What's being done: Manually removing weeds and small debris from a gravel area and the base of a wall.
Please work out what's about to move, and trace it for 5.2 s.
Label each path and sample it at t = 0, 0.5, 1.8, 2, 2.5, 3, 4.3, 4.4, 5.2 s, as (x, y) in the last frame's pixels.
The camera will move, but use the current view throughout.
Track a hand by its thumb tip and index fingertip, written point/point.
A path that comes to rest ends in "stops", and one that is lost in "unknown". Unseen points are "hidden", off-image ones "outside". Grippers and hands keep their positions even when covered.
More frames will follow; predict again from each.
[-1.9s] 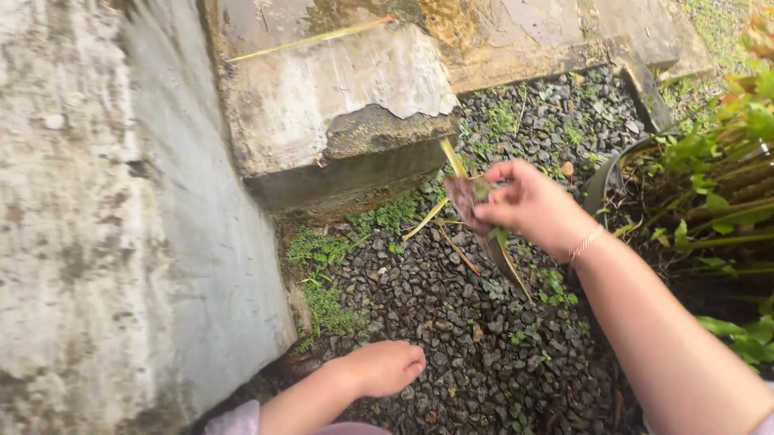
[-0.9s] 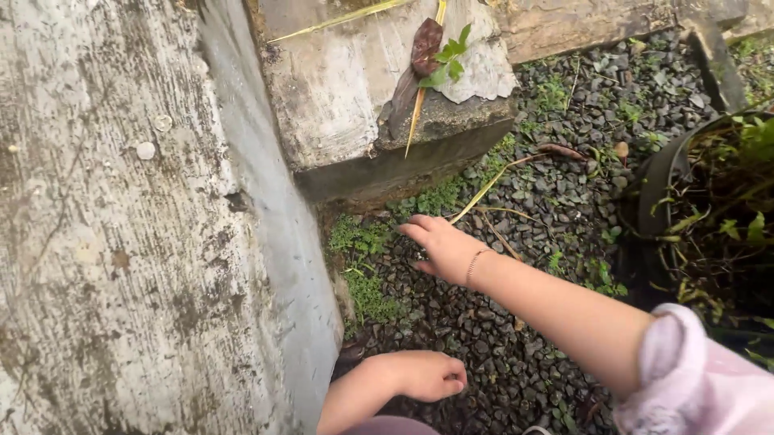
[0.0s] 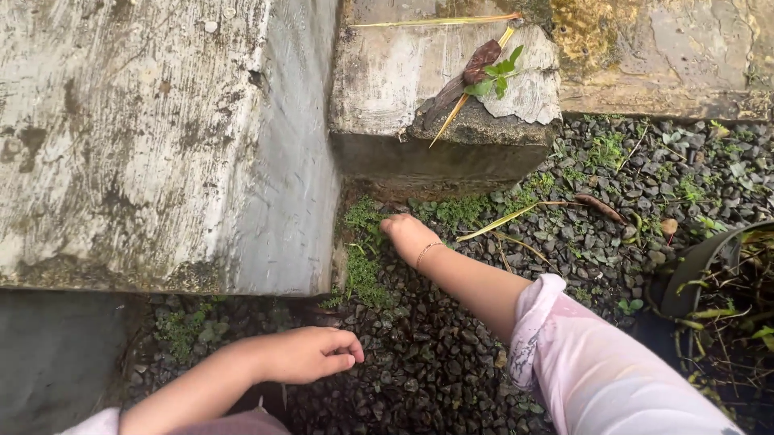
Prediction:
clump of small green weeds: (365, 220) (370, 213) (360, 223) (361, 222) (353, 259) (360, 267) (366, 277) stops
left hand: (353, 360)/(361, 364) (362, 356)/(369, 361) (357, 333)/(368, 342) (359, 334)/(369, 343) (363, 338)/(373, 348) (363, 338)/(374, 349) (363, 339)/(373, 349) (362, 338)/(373, 348) (332, 335)/(357, 339)
right hand: (407, 238)/(383, 234) (391, 220)/(392, 221) (382, 220)/(360, 216) (384, 222)/(362, 215) (355, 289)/(349, 238) (360, 272)/(356, 260) (373, 229)/(367, 212) (376, 223)/(372, 220) (374, 265)/(368, 252)

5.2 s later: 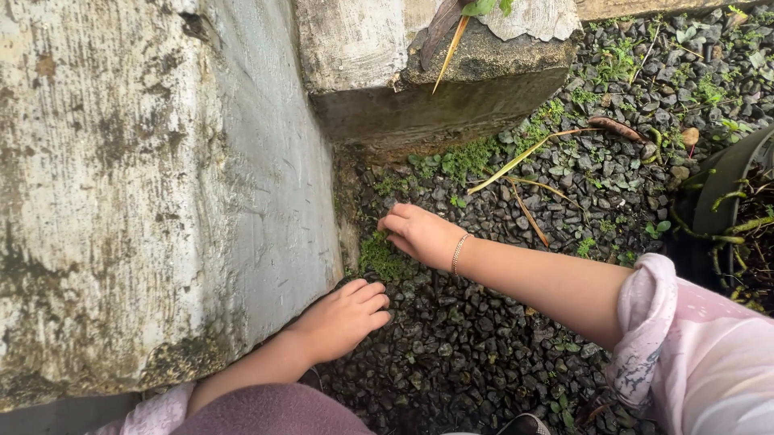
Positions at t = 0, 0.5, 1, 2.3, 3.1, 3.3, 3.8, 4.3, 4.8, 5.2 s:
left hand: (357, 321)/(384, 319) (386, 312)/(401, 312) (421, 285)/(438, 267) (337, 398)/(356, 397) (321, 394)/(353, 389) (324, 394)/(351, 391) (320, 395)/(346, 392) (316, 396)/(344, 391) stops
right hand: (387, 240)/(377, 226) (374, 257)/(364, 244) (381, 262)/(370, 249) (370, 260)/(369, 256) (396, 259)/(392, 233) (390, 264)/(375, 239) (399, 260)/(373, 258) (409, 249)/(372, 244) (415, 248)/(393, 242) (393, 270)/(392, 258)

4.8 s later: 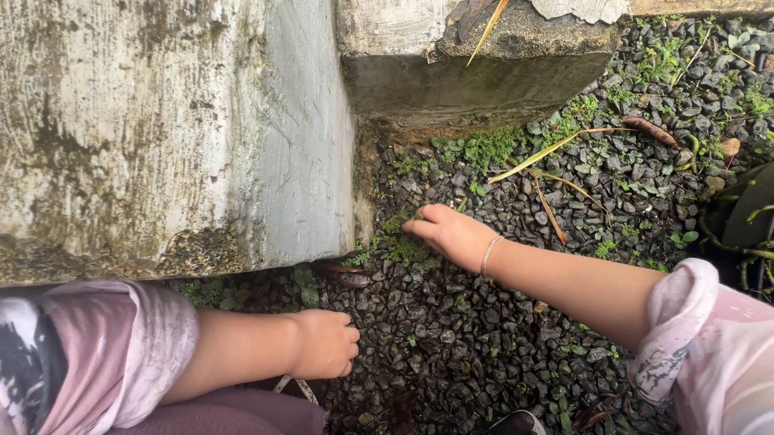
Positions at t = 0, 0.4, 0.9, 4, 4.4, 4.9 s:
bunch of dead brown leaves: (476, 12) (476, 12) (476, 12) outside (549, 210) (466, 254)
clump of small green weeds: (402, 242) (396, 238) (396, 232) (730, 50) (572, 215) (496, 267)
left hand: (309, 367)/(336, 368) (309, 368)/(338, 368) (309, 367)/(337, 369) (328, 357)/(324, 347) (335, 340)/(336, 343) (337, 343)/(349, 350)
right hand: (427, 233)/(406, 225) (403, 254)/(402, 242) (430, 242)/(389, 236) (756, 18)/(743, 21) (565, 219)/(557, 224) (481, 251)/(462, 236)

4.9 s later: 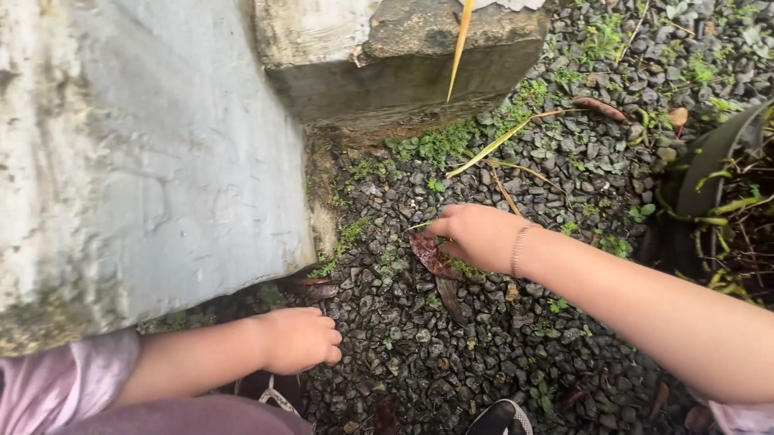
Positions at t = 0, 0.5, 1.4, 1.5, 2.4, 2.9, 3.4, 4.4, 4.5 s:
curled dark brown leaf: (310, 288) (310, 288) (310, 288) (310, 288) (302, 296) (315, 302) (321, 301) (452, 287) (445, 294)
left hand: (314, 358)/(328, 362) (314, 358)/(333, 362) (315, 302)/(318, 277) (314, 305)/(317, 281) (317, 287)/(307, 281) (319, 278)/(312, 276) (321, 281)/(319, 284) (436, 297)/(444, 274) (427, 294)/(429, 287)
right hand: (444, 249)/(425, 236) (356, 237)/(347, 223) (364, 279)/(363, 279) (356, 281)/(342, 273) (358, 262)/(352, 256) (339, 254)/(341, 237) (343, 248)/(347, 248) (483, 265)/(470, 265) (479, 268)/(478, 269)

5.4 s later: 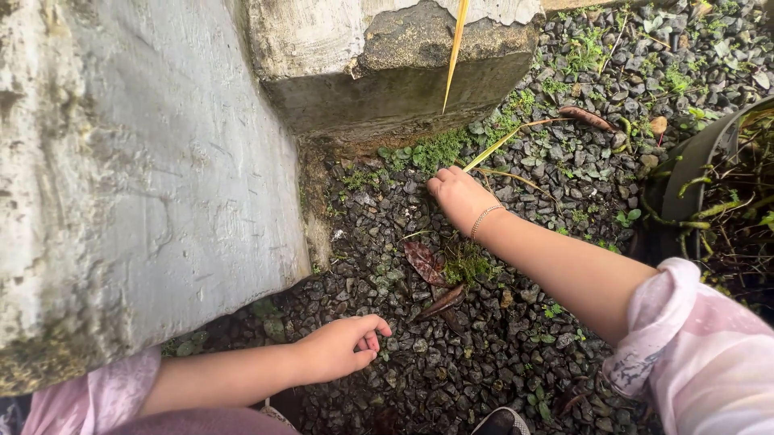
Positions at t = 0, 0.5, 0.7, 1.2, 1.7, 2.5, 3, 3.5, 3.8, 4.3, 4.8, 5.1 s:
leafy green weed tuft: (438, 150) (438, 150) (443, 140) (426, 156) (440, 156) (430, 165) (456, 153) (497, 158) (474, 254) (468, 257) stops
long yellow-green grass blade: (491, 149) (491, 149) (491, 149) (491, 149) (491, 149) (491, 149) (491, 149) (491, 149) (491, 149) (480, 166) (477, 176) (460, 247)
left hand: (370, 356)/(389, 339) (352, 355)/(370, 346) (350, 356)/(369, 349) (342, 356)/(365, 349) (351, 349)/(368, 344) (340, 364)/(357, 356) (339, 363)/(357, 356) (343, 355)/(359, 354) (348, 351)/(363, 352) (331, 356)/(348, 354) (337, 352)/(354, 351) (340, 351)/(356, 352)
right hand: (456, 198)/(434, 192) (430, 197)/(423, 163) (412, 174)/(408, 143) (429, 154)/(417, 154) (459, 149)/(453, 154) (457, 160)/(424, 152) (466, 163)/(449, 157) (505, 163)/(490, 150) (499, 264)/(467, 250) (477, 194)/(484, 158) (492, 174)/(483, 174) (462, 255)/(457, 227)

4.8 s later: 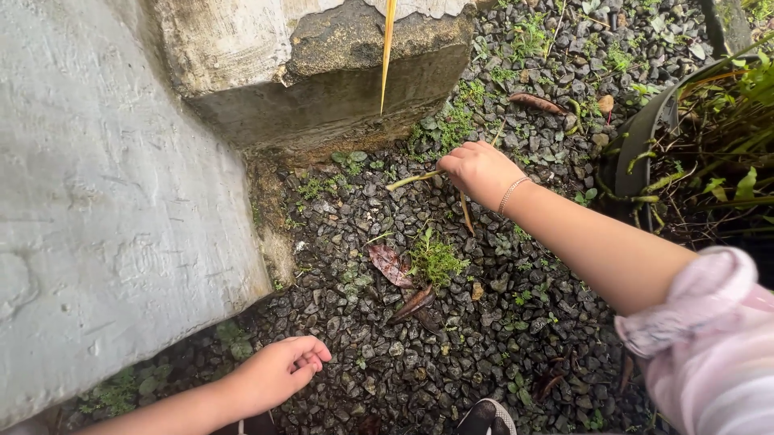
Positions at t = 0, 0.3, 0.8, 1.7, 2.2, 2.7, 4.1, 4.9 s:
long yellow-green grass blade: (429, 175) (406, 255) (331, 246) stops
right hand: (451, 170)/(442, 171) (426, 257)/(421, 227) (340, 159)/(366, 147) (361, 162)/(354, 154) (370, 162)/(365, 156) (370, 180)/(375, 168) (340, 191)/(305, 184) (323, 187)/(327, 168)

